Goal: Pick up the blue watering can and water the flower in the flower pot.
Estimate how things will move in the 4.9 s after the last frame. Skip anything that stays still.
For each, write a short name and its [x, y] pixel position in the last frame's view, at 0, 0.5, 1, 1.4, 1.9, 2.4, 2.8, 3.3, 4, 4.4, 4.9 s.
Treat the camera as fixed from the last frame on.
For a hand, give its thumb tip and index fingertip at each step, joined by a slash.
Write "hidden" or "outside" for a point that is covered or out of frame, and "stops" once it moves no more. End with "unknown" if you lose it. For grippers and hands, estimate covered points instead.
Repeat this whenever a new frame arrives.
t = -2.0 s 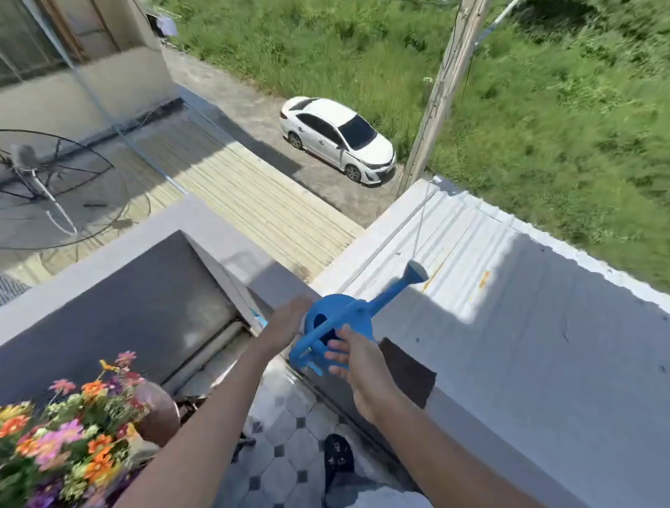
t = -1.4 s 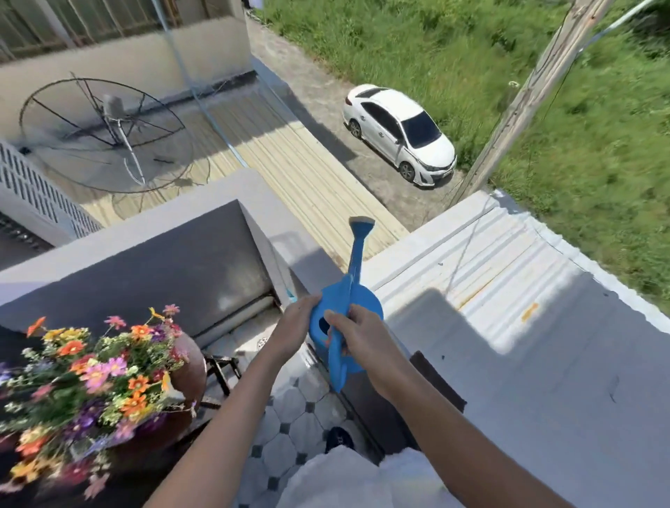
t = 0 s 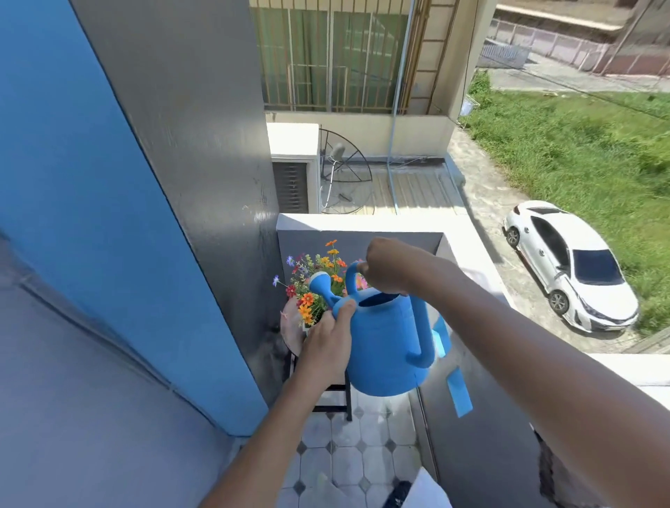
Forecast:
blue watering can: [382, 337] [404, 347] [450, 367] [431, 376] [385, 393] [436, 406] [441, 389] [416, 352] [400, 353] [428, 352] [435, 329]
left hand: [349, 300]/[351, 307] [372, 302]/[367, 311] [420, 316]/[426, 331] [394, 329]/[402, 341] [347, 349]/[354, 370] [402, 355]/[403, 376] [413, 335]/[415, 364] [387, 305]/[387, 332] [365, 309]/[367, 327] [400, 301]/[401, 332] [437, 303]/[431, 296]

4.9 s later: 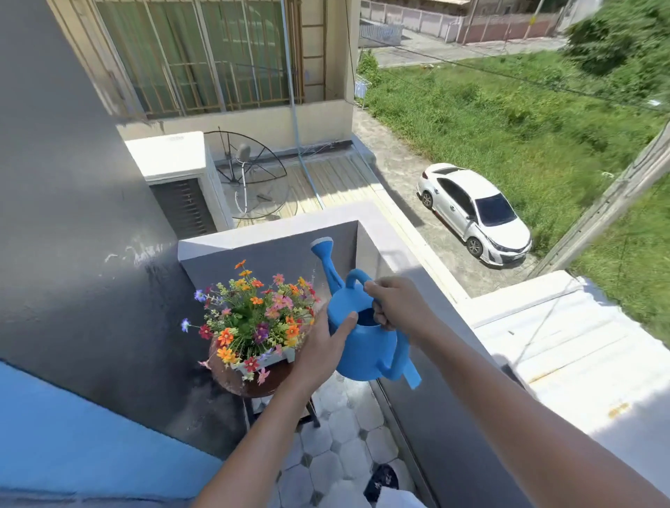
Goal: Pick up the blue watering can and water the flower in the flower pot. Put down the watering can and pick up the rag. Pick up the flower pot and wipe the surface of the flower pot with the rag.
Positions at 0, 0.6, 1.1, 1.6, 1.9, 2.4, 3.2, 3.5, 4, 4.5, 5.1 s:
blue watering can: [363, 334] [450, 288] [457, 293] [453, 299] stops
dark brown rag: [510, 375] [510, 375] [510, 375] [510, 375] [518, 390] [509, 388] [346, 337] [335, 330] [343, 325] [333, 309] [294, 239]
pale green flower pot with colorful flowers: [254, 327] [254, 327] [254, 327] [254, 327] [254, 327] [254, 327] [254, 327] [254, 327] [258, 337] [243, 327] [235, 276]
left hand: [356, 311]/[351, 302] [435, 283]/[439, 285] [447, 275]/[455, 275] [517, 265]/[517, 265] [518, 365]/[507, 367] [504, 381]/[499, 381] [326, 340]/[326, 337] [289, 362]/[296, 369] [284, 356]/[286, 349] [263, 350]/[267, 337] [264, 292]/[269, 295]
right hand: [368, 286]/[372, 298] [457, 274]/[448, 276] [452, 283]/[456, 281] [515, 328]/[512, 323] [531, 402]/[529, 390] [521, 402]/[528, 383] [357, 324]/[353, 322] [345, 322]/[340, 320] [345, 320]/[344, 322] [333, 307]/[331, 304] [292, 249]/[293, 238]

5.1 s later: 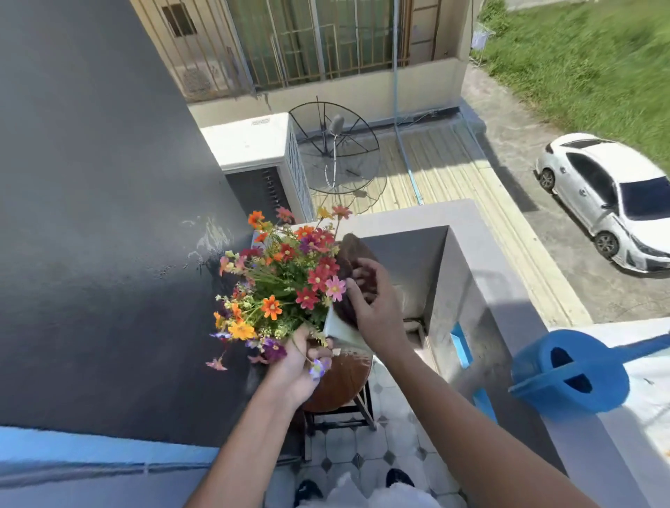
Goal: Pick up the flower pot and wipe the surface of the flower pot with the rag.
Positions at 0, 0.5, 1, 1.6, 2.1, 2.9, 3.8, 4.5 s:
dark brown rag: [353, 271] [358, 310] [365, 296] [397, 270] [394, 253] [410, 232] [418, 265] [390, 284]
pale green flower pot with colorful flowers: [291, 289] [298, 265] [302, 268] [312, 260] [313, 255] [312, 245] [311, 249] [319, 243]
left hand: [313, 325]/[317, 332] [320, 306]/[324, 307] [326, 307]/[329, 307] [345, 310]/[347, 309] [338, 289]/[351, 297] [338, 292]/[345, 292] [304, 288]/[313, 303] [276, 288]/[293, 307]
right hand: [350, 281]/[353, 266] [352, 314]/[347, 285] [355, 307]/[349, 274] [380, 260]/[371, 250] [374, 265]/[365, 236] [399, 234]/[392, 216] [386, 217]/[405, 241] [380, 260]/[379, 263]

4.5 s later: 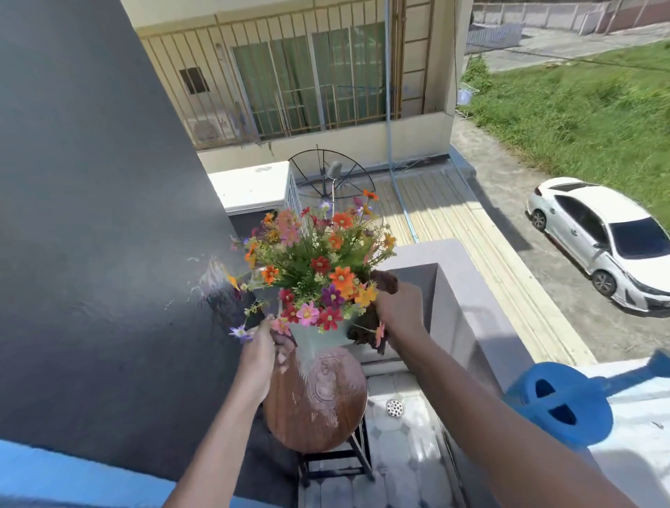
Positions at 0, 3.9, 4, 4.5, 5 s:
dark brown rag: [372, 312] [410, 311] [408, 313] [378, 316] [351, 339]
pale green flower pot with colorful flowers: [314, 279] [317, 282] [319, 283] [328, 265] [300, 275]
left hand: [272, 320]/[287, 338] [281, 316]/[288, 333] [288, 317]/[296, 331] [315, 319]/[334, 336] [325, 314]/[342, 328]
right hand: [368, 294]/[368, 297] [386, 276]/[401, 274] [386, 278]/[401, 279] [370, 287]/[374, 297] [343, 307]/[340, 300]

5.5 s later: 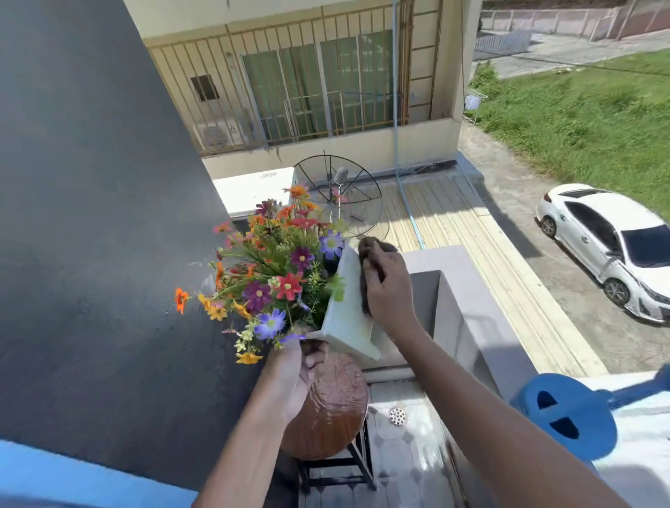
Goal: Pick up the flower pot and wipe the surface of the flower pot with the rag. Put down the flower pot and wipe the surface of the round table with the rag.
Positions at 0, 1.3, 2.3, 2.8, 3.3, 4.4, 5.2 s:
dark brown rag: [370, 264] [311, 348] [341, 347] [272, 418] [323, 347] [280, 418] [305, 439]
pale green flower pot with colorful flowers: [293, 281] [264, 268] [258, 279] [259, 271] [258, 276] [262, 285] [268, 289]
left hand: [304, 337]/[317, 337] [274, 311]/[282, 311] [264, 307]/[272, 306] [269, 292]/[274, 292] [265, 299]/[268, 297] [267, 316]/[275, 314] [274, 317]/[282, 317]
right hand: [369, 263]/[369, 246] [308, 340]/[306, 330] [341, 358]/[337, 355] [282, 434]/[269, 423] [331, 358]/[321, 351] [288, 440]/[277, 421] [319, 461]/[303, 443]

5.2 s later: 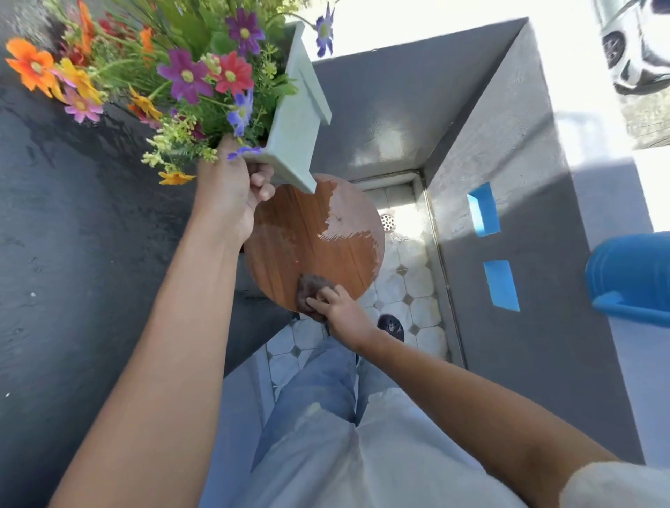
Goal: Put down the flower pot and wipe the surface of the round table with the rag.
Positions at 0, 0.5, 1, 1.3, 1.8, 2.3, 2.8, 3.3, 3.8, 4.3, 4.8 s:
dark brown rag: [312, 294] [370, 228] [343, 236] [279, 299] [300, 238] [314, 174] [288, 230] [292, 295] [343, 273] [379, 283] [421, 301]
pale green flower pot with colorful flowers: [199, 84] [198, 95] [191, 95] [183, 95] [173, 68] [174, 54] [169, 60] [183, 85] [237, 152] [276, 220] [303, 237]
left hand: [233, 151]/[251, 152] [235, 168]/[251, 166] [227, 166]/[240, 169] [220, 160]/[234, 166] [212, 130]/[222, 132] [197, 103]/[210, 107] [206, 118]/[213, 116] [221, 155]/[228, 151] [266, 232]/[274, 232] [324, 290]/[336, 284] [367, 300]/[367, 297]
right hand: [333, 315]/[310, 298] [375, 231]/[367, 214] [344, 256]/[346, 236] [299, 314]/[281, 294] [308, 254]/[300, 232] [321, 189]/[315, 173] [301, 246]/[290, 226] [310, 312]/[291, 292] [353, 291]/[340, 272] [384, 289]/[378, 272] [438, 300]/[435, 280]

